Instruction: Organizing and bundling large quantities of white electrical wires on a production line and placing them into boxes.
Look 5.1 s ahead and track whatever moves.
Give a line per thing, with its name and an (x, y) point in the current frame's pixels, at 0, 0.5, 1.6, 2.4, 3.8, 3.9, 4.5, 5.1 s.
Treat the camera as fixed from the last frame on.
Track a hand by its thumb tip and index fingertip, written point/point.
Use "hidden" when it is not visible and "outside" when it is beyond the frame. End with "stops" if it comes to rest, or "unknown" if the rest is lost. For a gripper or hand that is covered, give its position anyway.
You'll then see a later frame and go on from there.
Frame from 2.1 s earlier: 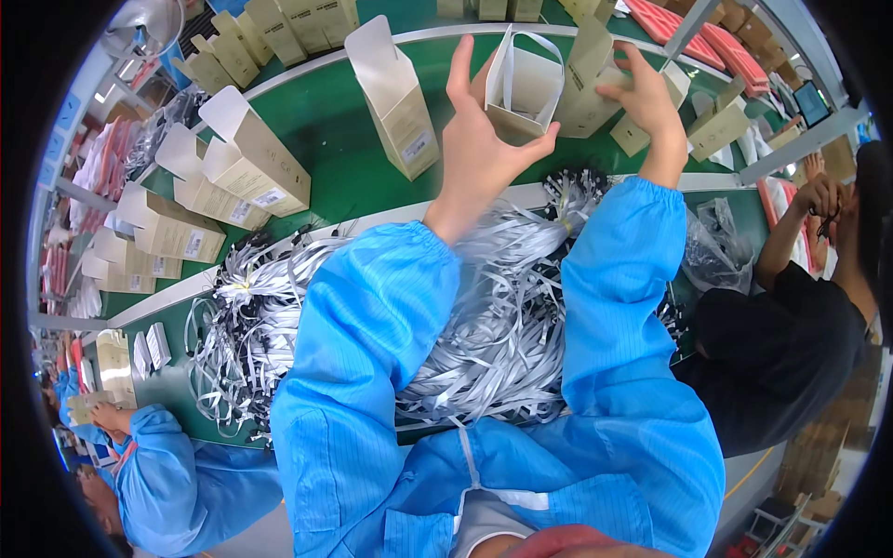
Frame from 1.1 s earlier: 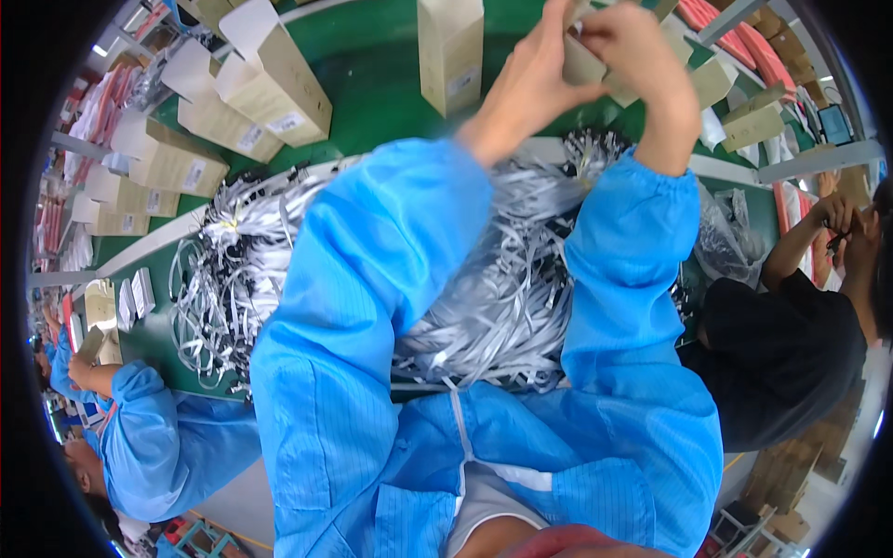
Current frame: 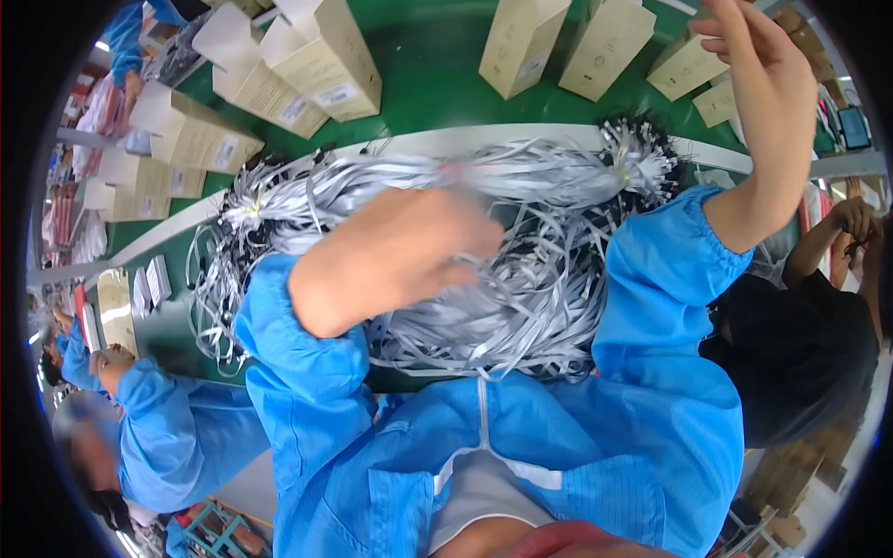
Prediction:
white strap with black ends: hidden (563, 134) (607, 13) (616, 91) (548, 51) (539, 46) (673, 11) hidden
left hand: (456, 266)/(479, 251) (498, 117)/(541, 83) (554, 58)/(584, 98) (589, 109)/(586, 138) outside/(512, 35) outside/(499, 40) (480, 204)/(484, 153) (411, 63)/(394, 134)
right hand: outside/(712, 20) (514, 207)/(373, 113) outside (642, 15)/(634, 26) (501, 49)/(508, 23) (617, 10)/outside (679, 9)/outside (395, 230)/(416, 206)

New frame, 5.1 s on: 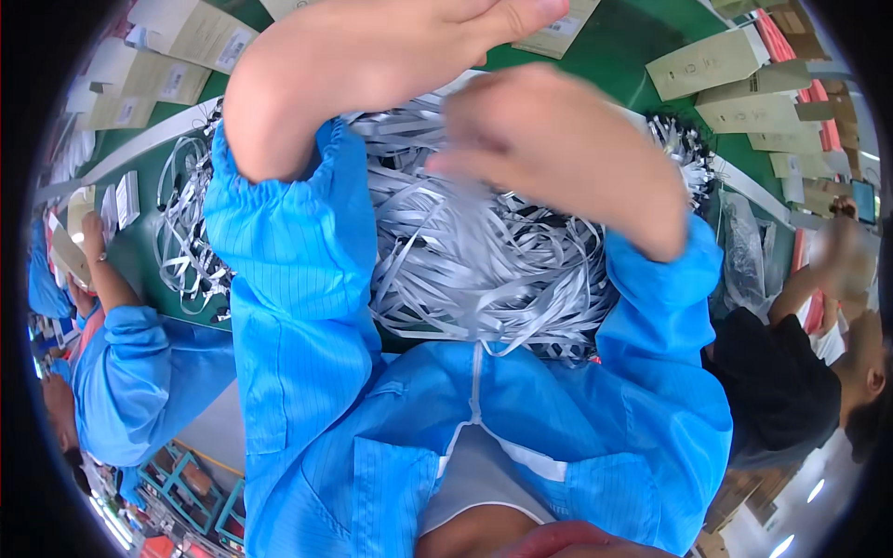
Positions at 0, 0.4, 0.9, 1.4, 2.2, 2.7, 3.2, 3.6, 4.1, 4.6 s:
white strap with black ends: hidden (538, 121) (771, 139) (639, 17) (785, 42) outside hidden hidden hidden hidden
white strap with black ends: hidden hidden hidden hidden hidden hidden hidden hidden (540, 57) (747, 134)
left hand: outside/(483, 56) (590, 5)/(534, 58) (746, 89)/(654, 218) unknown
right hand: (450, 163)/(476, 143) (494, 136)/(503, 130) unknown

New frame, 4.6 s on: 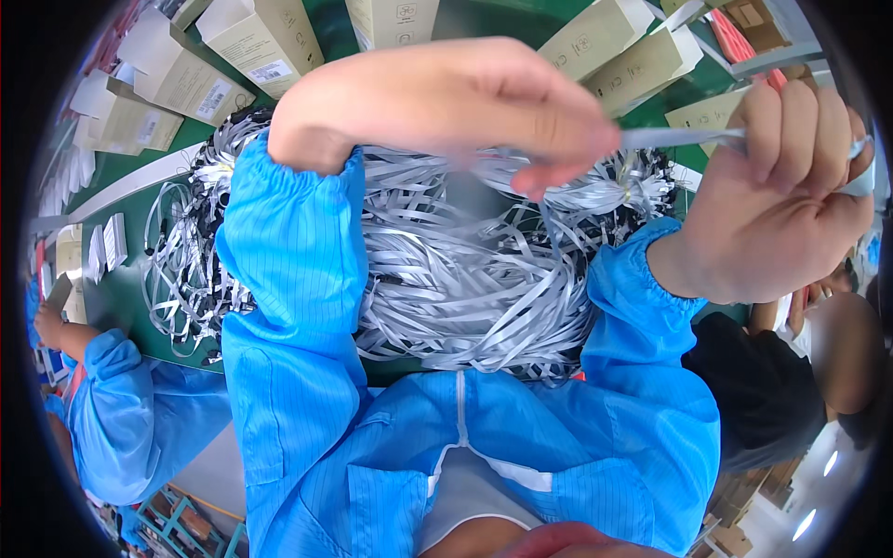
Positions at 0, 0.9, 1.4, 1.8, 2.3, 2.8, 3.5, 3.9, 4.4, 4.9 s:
white strap with black ends: (670, 137) (585, 9) (622, 16) (709, 56) (774, 83) (827, 150) (646, 37) (687, 64) (751, 91) (621, 59)
white strap with black ends: hidden hidden hidden (580, 214) (624, 199) (567, 37) (545, 22) (584, 118) (562, 108) (569, 57)
left hand: (622, 117)/(553, 186) outside/(490, 13) outside (608, 119)/(574, 133) (621, 205)/(597, 201) outside/(367, 21) outside (580, 128)/(579, 81) (565, 102)/(555, 125) (558, 32)/(554, 45)
right hand: (866, 187)/(848, 196) (744, 29)/outside (602, 1)/(586, 33) (761, 5)/(726, 17) (824, 87)/(807, 103) (869, 172)/(843, 158) outside/(696, 9) outside/(699, 2) (798, 37)/(770, 53) (574, 79)/(590, 71)

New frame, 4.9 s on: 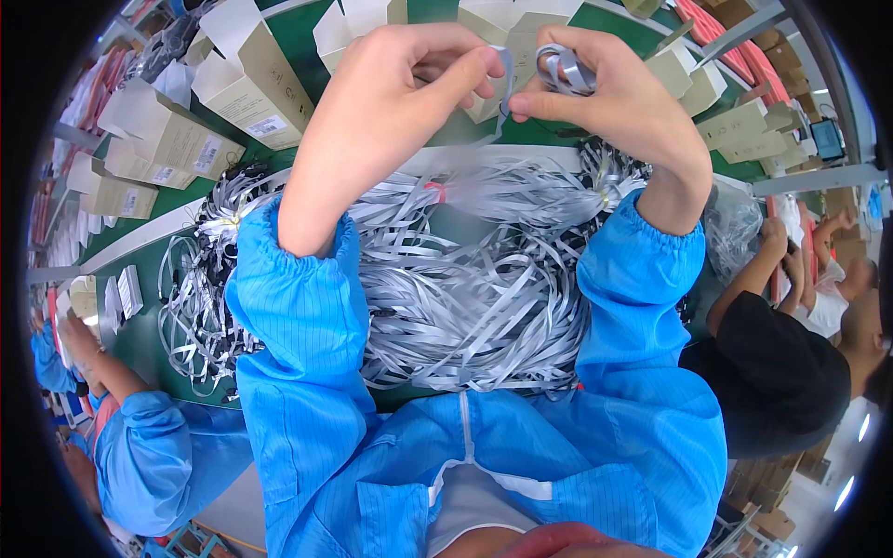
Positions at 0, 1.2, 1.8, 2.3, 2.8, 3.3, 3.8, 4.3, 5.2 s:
white strap with black ends: (562, 70) (637, 128) (626, 220) (614, 228) (609, 234) (614, 219) (608, 214) (763, 168) hidden
left hand: (489, 60)/(493, 72) (582, 185)/(567, 184) (458, 251)/(453, 241) (577, 224)/(576, 211) (574, 234)/(569, 227) (549, 271)/(558, 255) (544, 267)/(553, 252) (444, 248)/(456, 243) unknown
right hand: (519, 101)/(536, 88) (608, 134)/(616, 137) (596, 214)/(615, 210) (591, 227)/(607, 216) (580, 229)/(602, 227) (586, 217)/(597, 208) (580, 204)/(596, 204) (790, 159)/(763, 145) (741, 79)/(735, 77)

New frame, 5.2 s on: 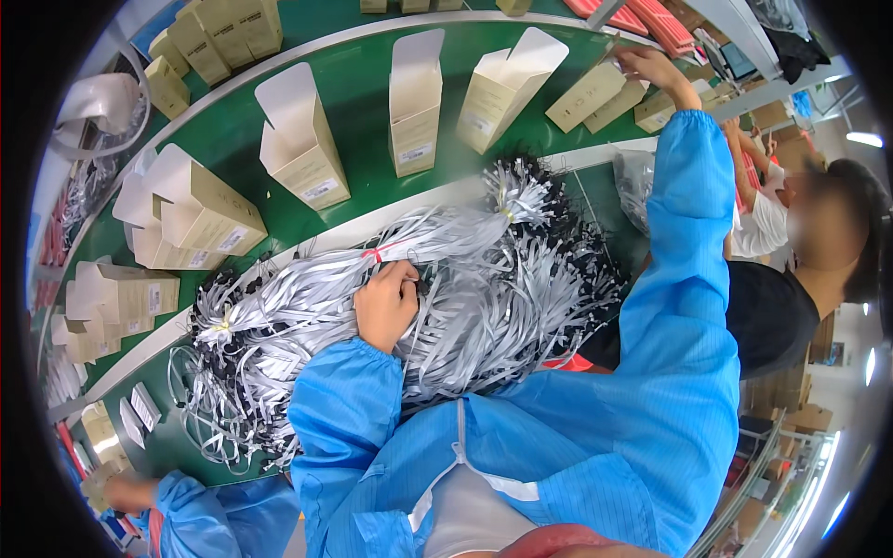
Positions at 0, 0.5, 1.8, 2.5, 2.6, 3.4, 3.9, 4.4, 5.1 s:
white strap with black ends: (405, 291) (400, 287) (593, 205) (513, 197) (559, 160) hidden hidden hidden hidden
white strap with black ends: hidden hidden hidden hidden hidden hidden hidden (501, 273) (569, 242)
right hand: (617, 51)/(613, 50) (523, 183)/(513, 151) (721, 158)/(724, 124) (592, 112)/(564, 126) (618, 78)/(595, 94) (566, 37)/(582, 41) (620, 68)/(596, 64) (566, 57)/(568, 38) (617, 155)/(520, 122)

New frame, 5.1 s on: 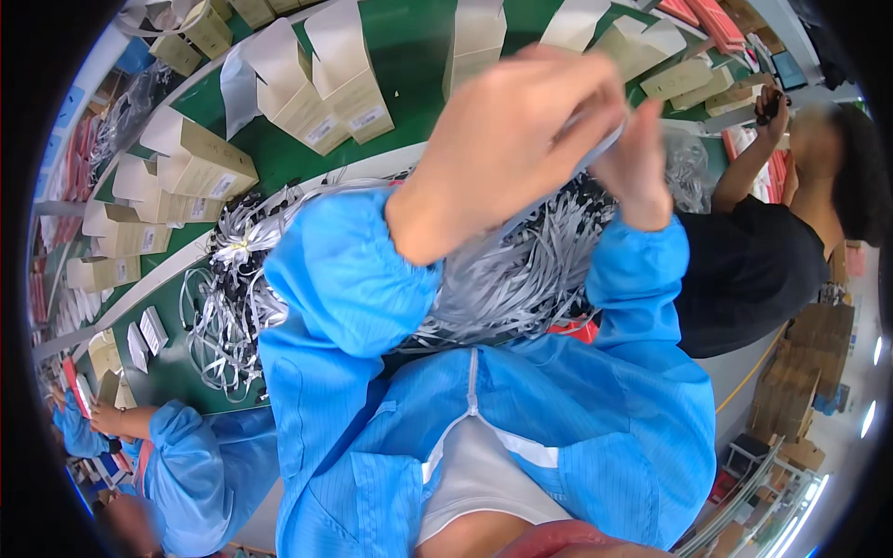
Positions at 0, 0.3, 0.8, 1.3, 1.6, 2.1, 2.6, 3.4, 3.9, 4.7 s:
white strap with black ends: (593, 151) (443, 58) (653, 150) (569, 107) (581, 117) (672, 11) (611, 22) hidden hidden hidden
left hand: (607, 115)/(609, 105) outside (586, 216)/(586, 215) (604, 53)/(599, 28) (561, 99)/(545, 72) (520, 146)/(521, 143) (508, 145)/(508, 145) (481, 146)/(482, 142) (481, 236)/(492, 194) (553, 11)/(583, 50)
right hand: (635, 95)/(560, 67) (536, 183)/(532, 199) (770, 13)/(740, 5) (530, 125)/(515, 110) (623, 78)/(585, 73) outside (604, 3)/(621, 6) (580, 82)/(582, 77) (533, 256)/(527, 238) (497, 192)/(486, 172)

